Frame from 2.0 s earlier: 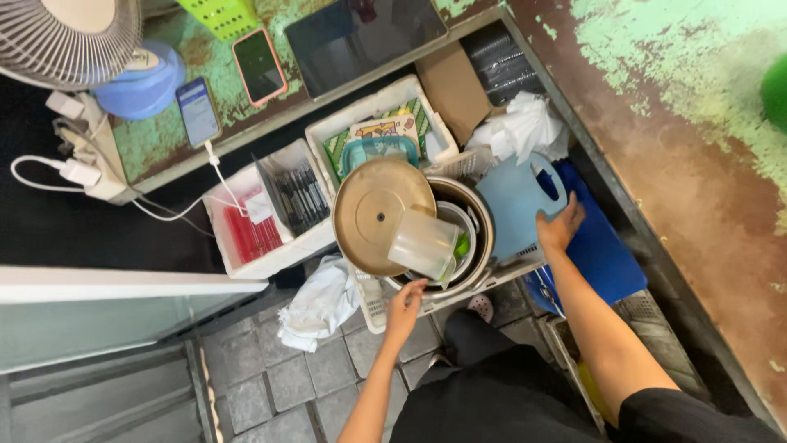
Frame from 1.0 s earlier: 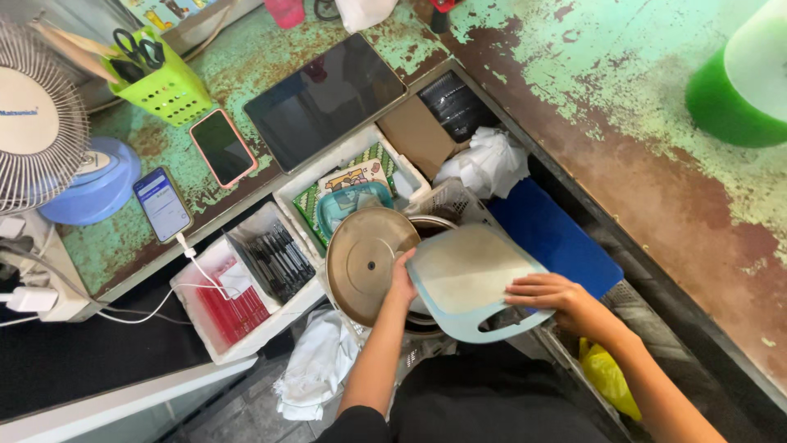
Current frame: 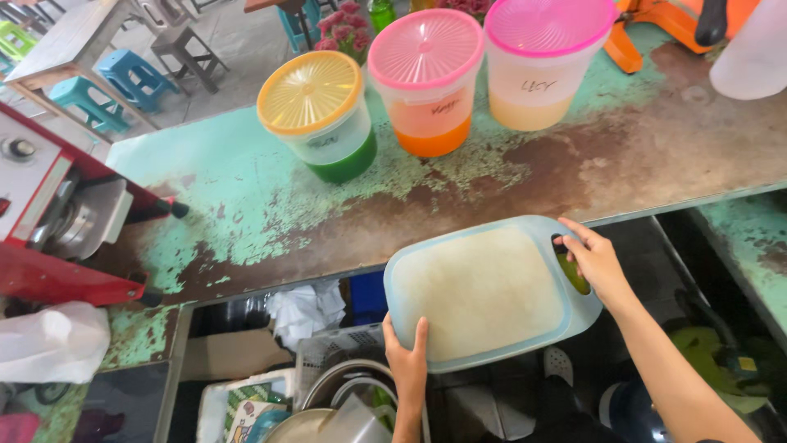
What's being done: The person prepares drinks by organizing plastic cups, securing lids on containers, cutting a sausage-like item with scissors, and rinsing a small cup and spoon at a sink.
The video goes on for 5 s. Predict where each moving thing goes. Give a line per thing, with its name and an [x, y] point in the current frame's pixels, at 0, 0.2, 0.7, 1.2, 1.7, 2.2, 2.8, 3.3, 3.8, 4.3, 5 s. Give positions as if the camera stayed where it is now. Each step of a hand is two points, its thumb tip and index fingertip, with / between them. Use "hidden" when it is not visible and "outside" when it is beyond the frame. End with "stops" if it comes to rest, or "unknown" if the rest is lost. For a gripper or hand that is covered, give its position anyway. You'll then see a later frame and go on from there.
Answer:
light blue cutting board: [492, 293] [544, 233] [611, 182] [631, 158] [632, 157] [530, 180] [530, 180] [530, 180] [530, 180] [530, 180] hidden
round metal pot lid: [299, 429] [299, 429] [299, 429] [299, 429] [299, 429] [299, 429] [299, 429] [299, 429] [299, 429] [299, 429] outside
left hand: [423, 319]/[399, 307] [481, 250]/[448, 233] [567, 183]/[537, 161] [610, 149]/[581, 123] [608, 150]/[580, 125] [565, 164]/[540, 142] [500, 177]/[478, 156] [495, 178]/[474, 157] [492, 176]/[473, 157] [487, 249]/[471, 225] outside
right hand: [566, 241]/[559, 222] [619, 187]/[622, 168] [639, 158]/[650, 130] [659, 133]/[673, 106] [643, 136]/[666, 107] [579, 159]/[592, 127] [517, 175]/[526, 145] [548, 178]/[542, 152] [545, 178]/[543, 153] [521, 187]/[523, 165] [366, 412]/[368, 405]

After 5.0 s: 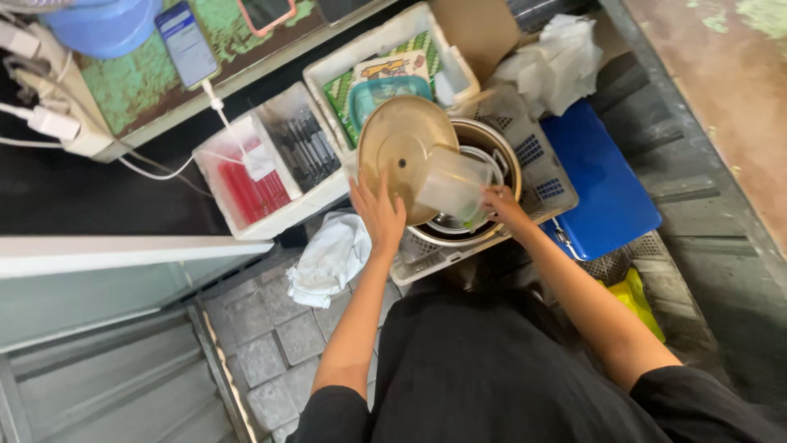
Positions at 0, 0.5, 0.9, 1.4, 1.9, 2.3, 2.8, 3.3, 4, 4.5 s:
round metal pot lid: [403, 160] [403, 171] [387, 149] [382, 159] [390, 193] [403, 201] [417, 200] [420, 204] stops
clear plastic measuring jug: [453, 183] [482, 169] [503, 182] [506, 186] [497, 184] [490, 182] [470, 160] stops
purple kitchen knife: hidden hidden hidden hidden [411, 139] [411, 139] [412, 138] [423, 147] [418, 152] [428, 116]
left hand: [400, 199]/[390, 174] [368, 181]/[358, 162] [354, 161]/[343, 134] [362, 164]/[347, 139] [370, 198]/[350, 181] [389, 206]/[367, 193] [399, 203]/[378, 192] [403, 207]/[382, 196] [404, 192]/[382, 176] [402, 178]/[369, 155]
right hand: [481, 190]/[482, 188] [517, 170]/[509, 169] [537, 181]/[525, 178] [527, 184]/[512, 180] [523, 179]/[512, 183] [527, 174]/[525, 180] [423, 146]/[405, 136] [431, 149]/[427, 143] [423, 150]/[417, 149] [449, 108]/[443, 103]

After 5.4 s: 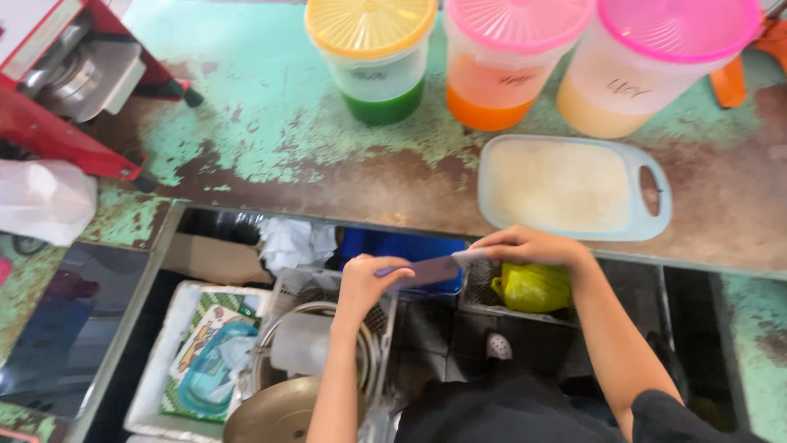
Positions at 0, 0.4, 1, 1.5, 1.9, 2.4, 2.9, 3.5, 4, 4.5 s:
purple kitchen knife: [437, 267] [567, 185] [562, 182] [556, 173] stops
left hand: [407, 270]/[403, 265] [536, 192]/[534, 169] [542, 179]/[542, 153] [537, 175]/[524, 149] [533, 170]/[519, 143] [533, 169]/[520, 145] [509, 180]/[507, 160] [333, 306]/[335, 293] outside outside
right hand: [489, 266]/[474, 267] [616, 208]/[610, 187] [605, 196]/[605, 176] [589, 199]/[594, 176] [547, 193]/[546, 164] [548, 191]/[547, 163] [550, 195]/[545, 182] [383, 279]/[375, 272] outside outside

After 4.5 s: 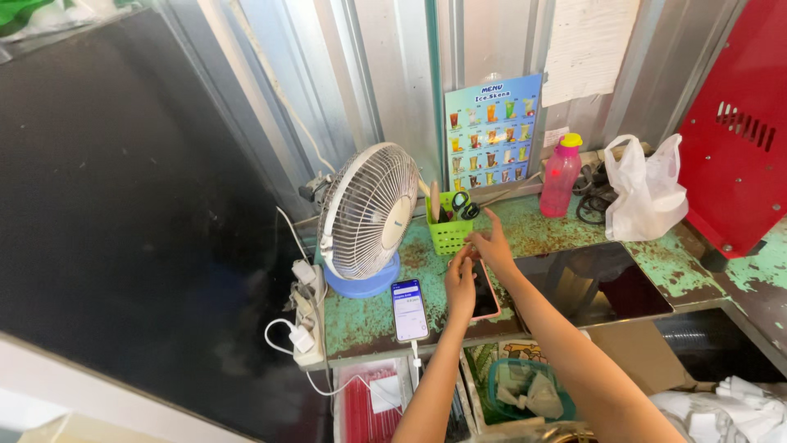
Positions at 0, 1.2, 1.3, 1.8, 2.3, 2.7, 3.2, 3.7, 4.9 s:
black-handled scissors: [464, 207] outside outside hidden hidden hidden hidden hidden hidden
left hand: [468, 258]/[470, 245] outside outside unknown
right hand: [473, 234]/[487, 212] outside outside unknown

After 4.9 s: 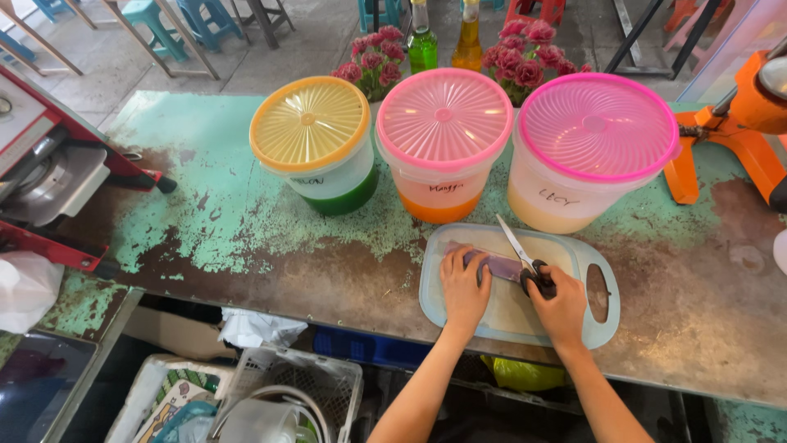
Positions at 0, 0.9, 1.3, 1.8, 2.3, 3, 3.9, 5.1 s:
clear plastic measuring jug: [259, 423] [259, 423] [259, 423] [259, 423] [259, 423] [257, 432] [285, 427] outside
black-handled scissors: [526, 258] [520, 259] [517, 261] [515, 261] [504, 274] hidden hidden hidden
left hand: [487, 268]/[484, 257] [486, 274]/[484, 267] [483, 276]/[477, 264] [477, 277]/[456, 250] [448, 328]/[428, 298] outside outside outside
right hand: [529, 282]/[541, 273] [539, 269]/[538, 256] [533, 275]/[535, 254] [533, 275]/[536, 258] [463, 316]/[453, 304] [271, 442]/outside [301, 407]/[293, 416] outside/[249, 427]

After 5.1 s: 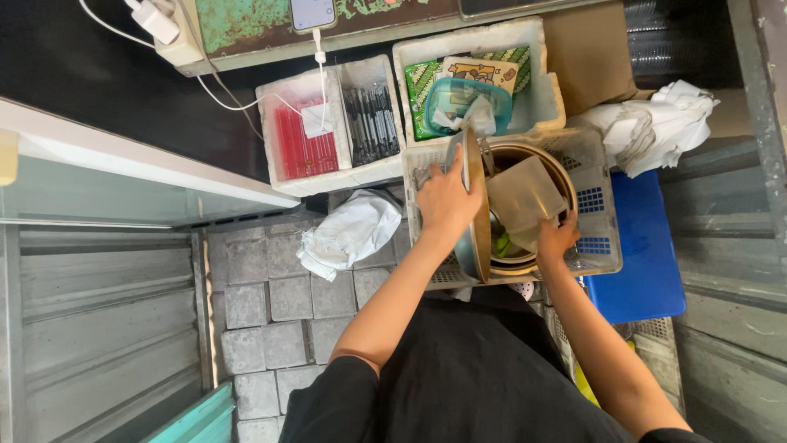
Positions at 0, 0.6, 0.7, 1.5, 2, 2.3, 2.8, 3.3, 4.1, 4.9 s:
round metal pot lid: [473, 207] [444, 194] [449, 201] [451, 216] stops
clear plastic measuring jug: [525, 198] [524, 196] [524, 196] [524, 196] [500, 177] [491, 167] [468, 201] [491, 190] [472, 164] [378, 70]
small metal ladle: [488, 160] [488, 160] [488, 160] [488, 160] [488, 166] [487, 169] [487, 174] [570, 150] [501, 174] [384, 54]
left hand: [477, 180]/[457, 140] [489, 169]/[454, 127] [481, 177]/[452, 138] [447, 204]/[438, 169] [514, 228]/[506, 170] [508, 199]/[457, 155] [449, 229]/[403, 221] [465, 209]/[432, 207] [437, 190]/[430, 188] [352, 105]/[351, 121]
right hand: [542, 208]/[562, 193] [476, 239]/[470, 225] [468, 243]/[463, 229] [543, 209]/[550, 211] [540, 202]/[531, 203] [544, 170]/[525, 176] [473, 168]/[476, 162] [632, 107]/[614, 113] [554, 174]/[529, 174] outside

